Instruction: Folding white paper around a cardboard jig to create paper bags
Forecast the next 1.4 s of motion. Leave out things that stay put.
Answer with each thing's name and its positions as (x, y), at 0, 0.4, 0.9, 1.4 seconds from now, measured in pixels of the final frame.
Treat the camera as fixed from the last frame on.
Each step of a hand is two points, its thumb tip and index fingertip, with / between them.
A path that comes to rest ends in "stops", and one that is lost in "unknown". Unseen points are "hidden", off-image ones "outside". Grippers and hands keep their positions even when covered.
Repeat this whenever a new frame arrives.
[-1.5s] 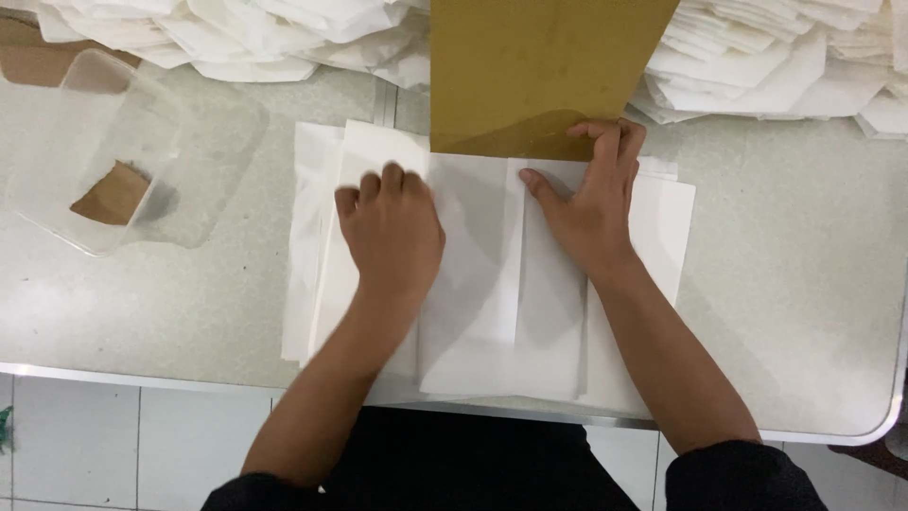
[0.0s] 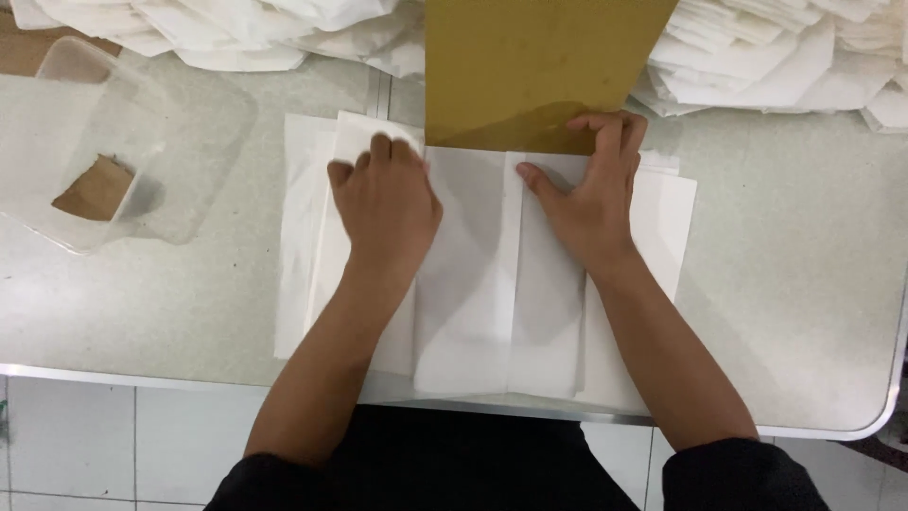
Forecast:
left hand: (415, 169)/(408, 174) (412, 242)/(405, 246) (415, 231)/(409, 235) (500, 204)/(517, 187)
right hand: (522, 163)/(574, 131) (523, 167)/(575, 133) (525, 169)/(575, 136) (560, 146)/(580, 134)

